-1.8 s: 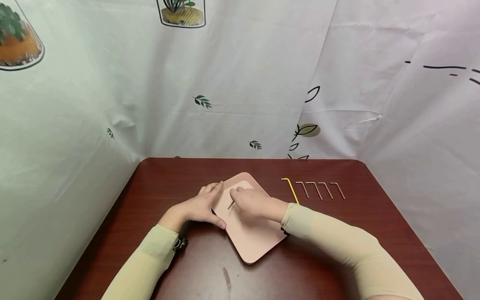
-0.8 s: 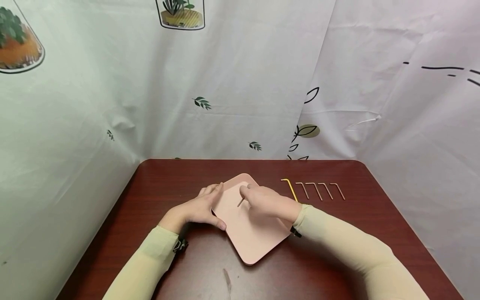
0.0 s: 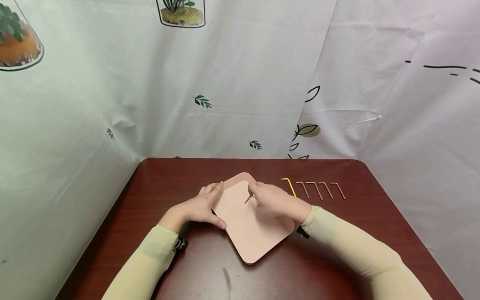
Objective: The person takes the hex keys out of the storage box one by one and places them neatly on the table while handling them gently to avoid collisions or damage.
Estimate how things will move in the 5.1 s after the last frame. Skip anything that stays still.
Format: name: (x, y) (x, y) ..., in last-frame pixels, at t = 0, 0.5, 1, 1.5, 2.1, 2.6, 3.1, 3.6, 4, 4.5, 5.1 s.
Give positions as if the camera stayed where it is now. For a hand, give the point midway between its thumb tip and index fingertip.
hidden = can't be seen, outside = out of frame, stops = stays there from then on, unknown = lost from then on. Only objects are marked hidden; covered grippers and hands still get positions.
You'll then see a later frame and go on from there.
small silver hex key: (249, 197) (253, 197) (257, 196) (262, 195) (268, 194) (271, 193) (277, 192) (282, 190) (285, 189) (290, 188) (298, 186)
right hand: (253, 202) (256, 202) (260, 201) (263, 200) (271, 201) (276, 200) (281, 198) (286, 195) (290, 195) (294, 194) (301, 191)

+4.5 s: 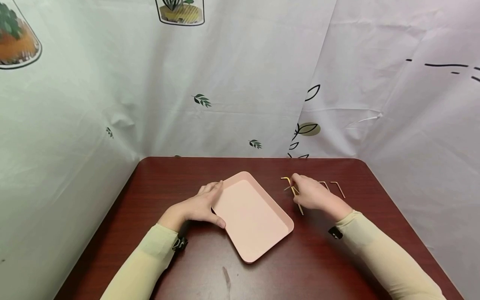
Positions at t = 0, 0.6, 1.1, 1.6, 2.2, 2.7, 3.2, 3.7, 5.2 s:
small silver hex key: (290, 187) (298, 185) (304, 184) (309, 182) (317, 181) (324, 181) (330, 180) (336, 180) (348, 182)
right hand: (294, 193) (301, 190) (306, 190) (312, 189) (319, 187) (326, 186) (331, 185) (338, 187) (351, 187)

